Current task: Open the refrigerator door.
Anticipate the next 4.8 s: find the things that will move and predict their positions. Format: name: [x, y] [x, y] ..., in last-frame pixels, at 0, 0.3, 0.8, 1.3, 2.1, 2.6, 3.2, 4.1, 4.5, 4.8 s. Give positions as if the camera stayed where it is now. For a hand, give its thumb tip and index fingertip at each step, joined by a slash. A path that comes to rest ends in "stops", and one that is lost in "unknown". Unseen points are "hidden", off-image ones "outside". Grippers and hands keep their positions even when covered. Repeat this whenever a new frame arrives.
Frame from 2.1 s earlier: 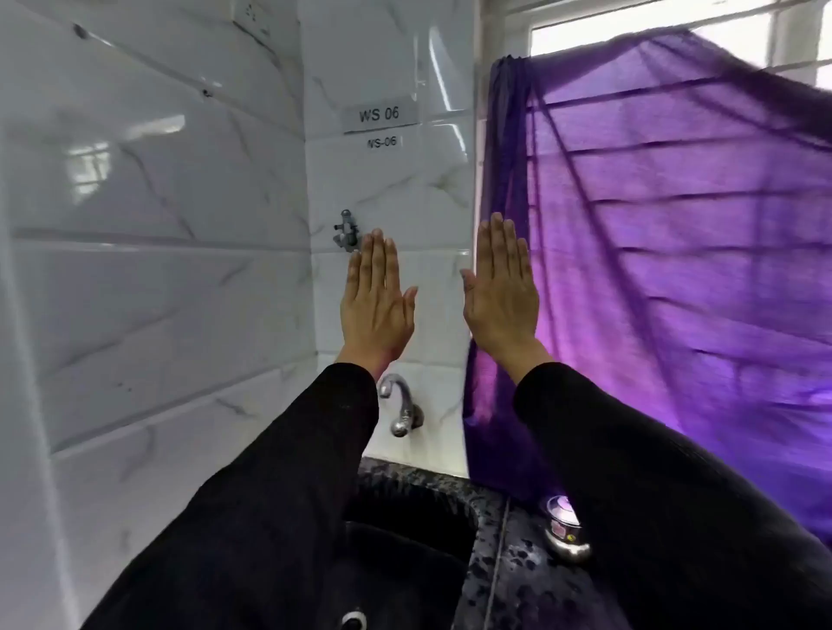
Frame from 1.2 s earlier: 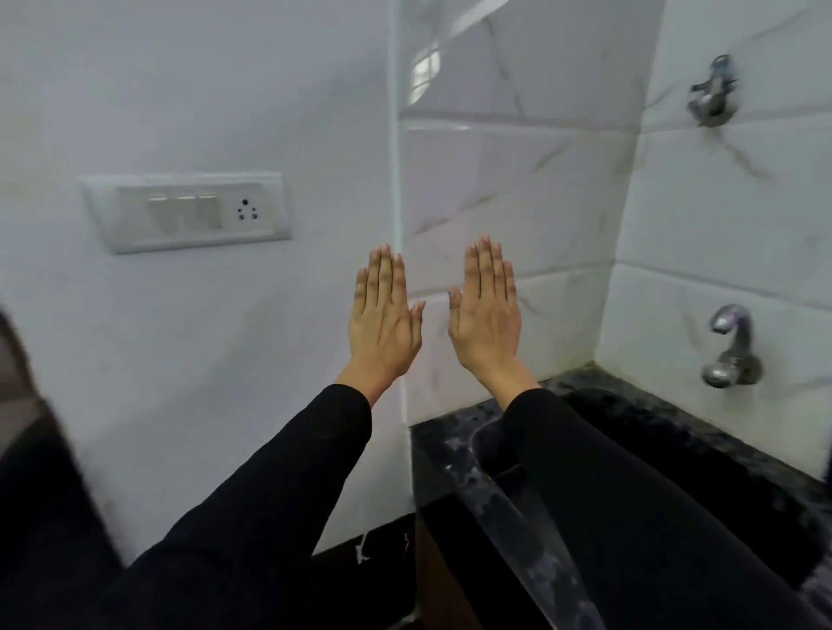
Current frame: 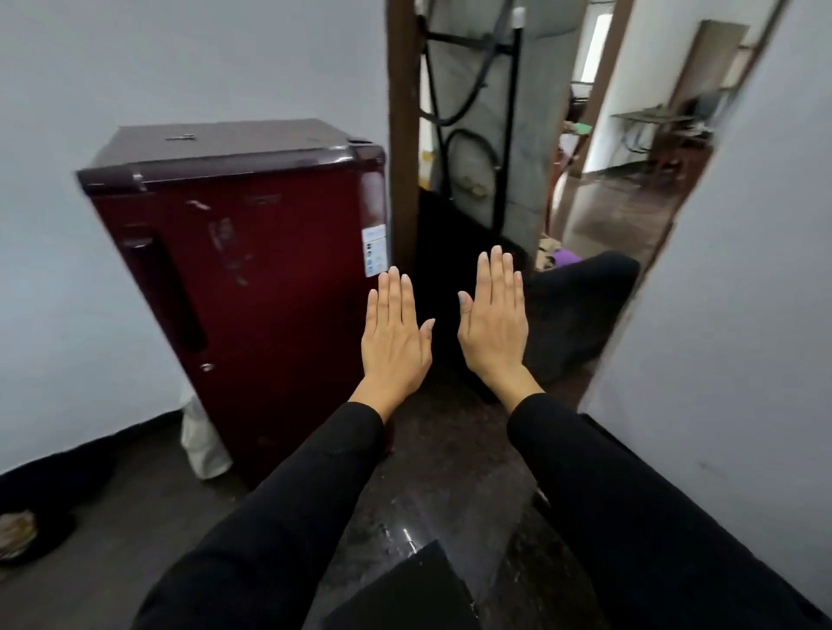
maroon refrigerator door: [266, 325] [266, 325] [266, 325] [266, 325] [279, 275] [277, 275] [275, 285] [306, 306] [334, 318] [351, 326]
left hand: [428, 318]/[398, 282] [306, 313]/[274, 283] [169, 278]/[131, 252] [126, 193]/[96, 170] [133, 184]/[108, 160] [136, 189]/[106, 160] [142, 203]/[102, 169] [218, 253]/[179, 220] [289, 299]/[257, 258] [292, 319]/[263, 291]
right hand: [468, 290]/[488, 260] [356, 284]/[374, 256] [239, 267]/[263, 245] [167, 251]/[192, 255] [142, 262]/[166, 261] [146, 266]/[167, 262] [152, 283]/[177, 277] [245, 331]/[273, 316] [331, 337]/[353, 320] [401, 333]/[407, 324]

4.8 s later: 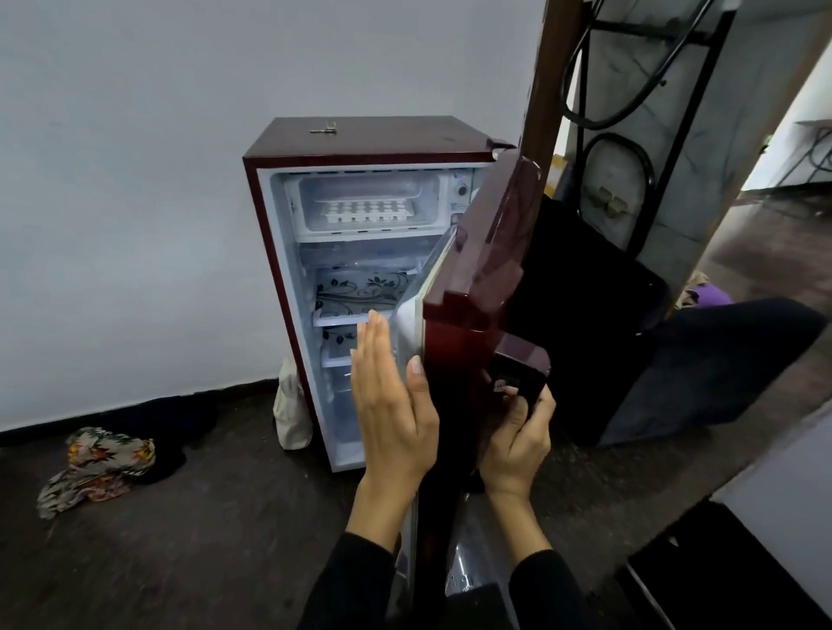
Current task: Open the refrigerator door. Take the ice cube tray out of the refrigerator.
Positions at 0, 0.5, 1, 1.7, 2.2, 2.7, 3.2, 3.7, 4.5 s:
maroon refrigerator door: [465, 364] [547, 373] [575, 335] stops
left hand: [409, 356]/[381, 315] [460, 348]/[451, 318] [527, 342]/[528, 309] [597, 349]/[592, 312] [633, 340]/[618, 309] [488, 278]/[479, 266] [347, 242]/[351, 240] [328, 206]/[326, 210] [323, 209]/[321, 212]
right hand: [532, 391]/[532, 372] [684, 416]/[686, 402] [527, 355]/[560, 335] [615, 356]/[647, 338] [665, 343]/[680, 329] [607, 262]/[599, 259] [443, 209]/[436, 226] [410, 202]/[412, 206] [403, 210]/[404, 206]

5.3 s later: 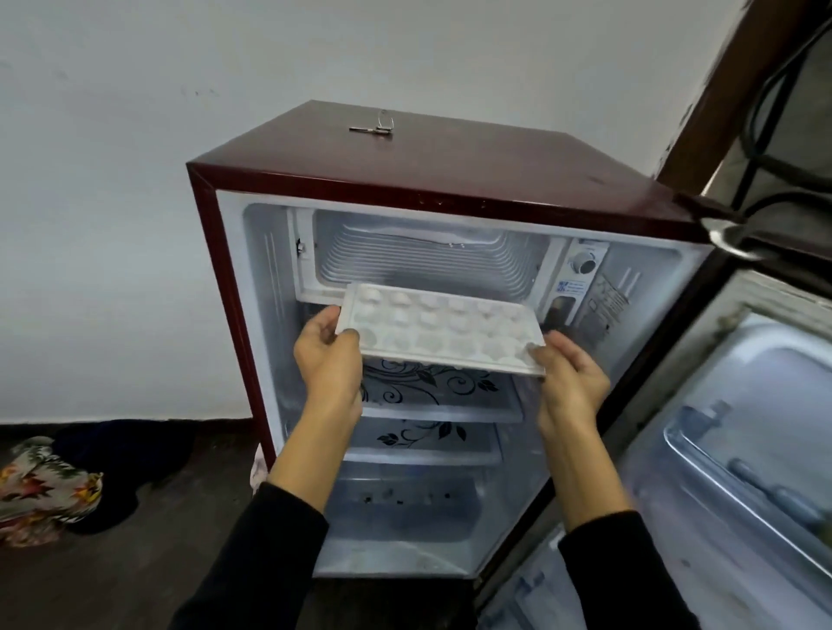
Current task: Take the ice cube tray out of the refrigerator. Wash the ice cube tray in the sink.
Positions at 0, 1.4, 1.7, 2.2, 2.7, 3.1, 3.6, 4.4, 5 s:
left hand: [351, 336]/[339, 305] outside unknown

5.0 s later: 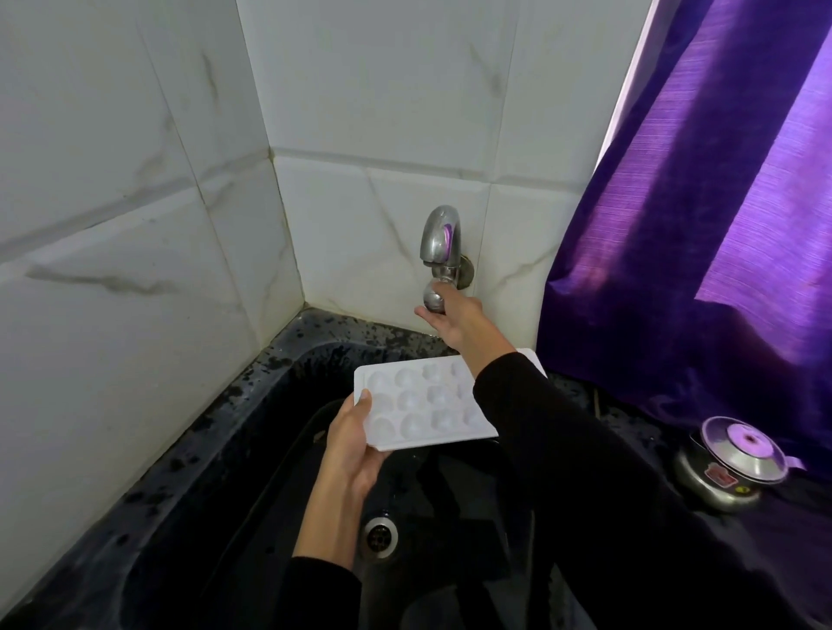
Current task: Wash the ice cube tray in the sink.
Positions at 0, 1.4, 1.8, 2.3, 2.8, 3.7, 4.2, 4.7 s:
white ice cube tray: [449, 399] [460, 392] [463, 400] [442, 407] [446, 413] [452, 443] [448, 439] [455, 410]
left hand: [368, 391]/[382, 380] [377, 386]/[392, 377] [379, 396]/[391, 389] [357, 403]/[367, 398] [360, 411]/[371, 403] [377, 427]/[383, 416] [383, 450]/[399, 441] [377, 409]/[395, 404]
right hand: [426, 284]/[437, 292] [417, 332]/[464, 315] [402, 393]/[428, 350] [379, 414]/[400, 370] [395, 413]/[417, 372] [426, 444]/[456, 410] [442, 470]/[446, 454] [432, 400]/[449, 370]

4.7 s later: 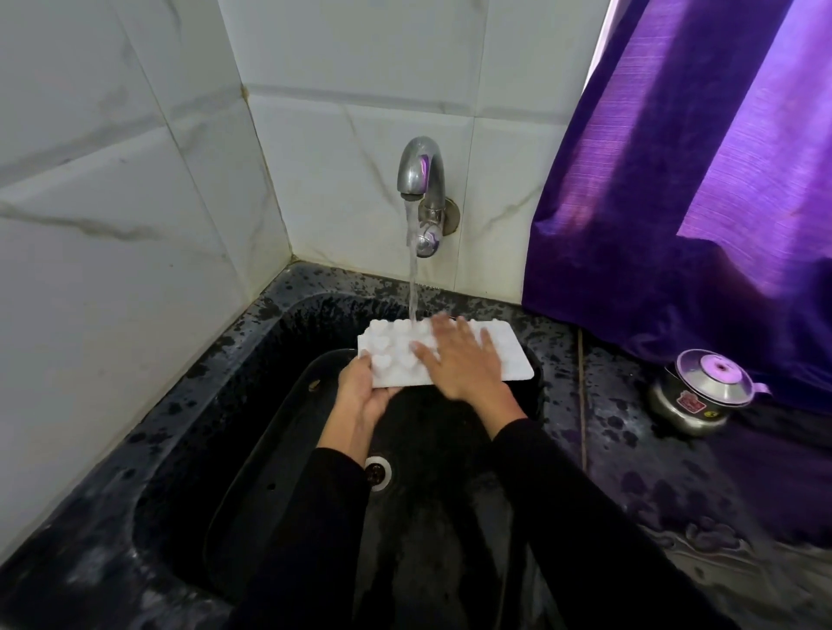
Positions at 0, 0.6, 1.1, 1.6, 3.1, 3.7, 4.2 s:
white ice cube tray: [442, 352] [396, 363] [406, 361] [437, 369] [450, 387] [472, 379] [463, 361]
left hand: [366, 352]/[384, 349] [321, 367]/[332, 353] [329, 366]/[346, 357] [357, 369]/[376, 365] [368, 372]/[383, 377] [388, 359]/[405, 365] [385, 339]/[400, 347]
right hand: [418, 342]/[436, 314] [424, 343]/[445, 316] [394, 351]/[415, 319] [375, 367]/[395, 328] [510, 365]/[532, 371] [537, 364]/[552, 369] [548, 352]/[552, 352]

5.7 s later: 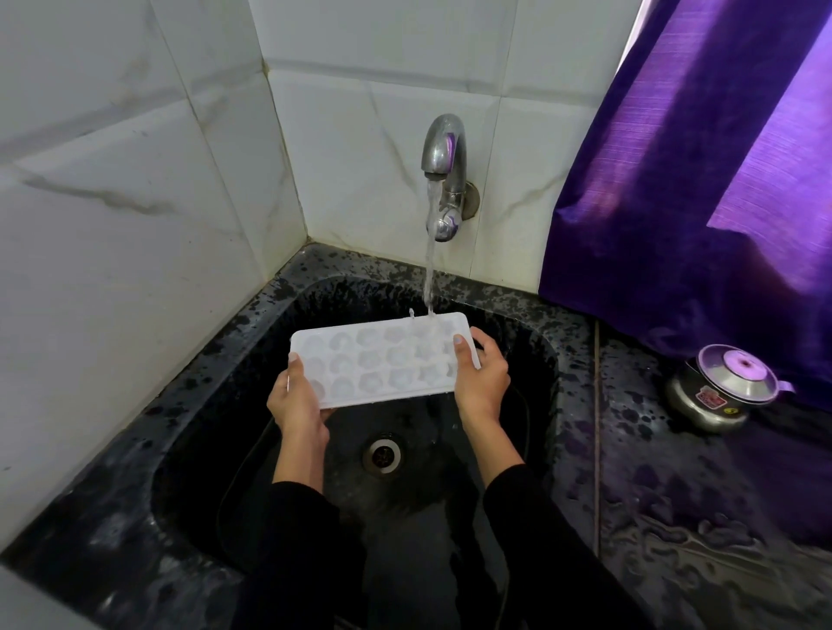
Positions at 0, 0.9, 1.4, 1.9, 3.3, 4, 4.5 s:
white ice cube tray: [383, 360] [366, 337] [404, 325] [419, 323] [419, 409] [412, 436] [409, 422]
left hand: [297, 353]/[314, 362] [283, 331]/[296, 339] [324, 315]/[340, 323] [342, 312]/[357, 320] [320, 407]/[338, 411] [300, 435]/[334, 438] [296, 418]/[329, 427]
right hand: [461, 335]/[471, 329] [441, 312]/[447, 305] [471, 302]/[485, 300] [436, 195]/[442, 224] [521, 371]/[500, 400] [518, 387]/[499, 422] [515, 394]/[479, 372]

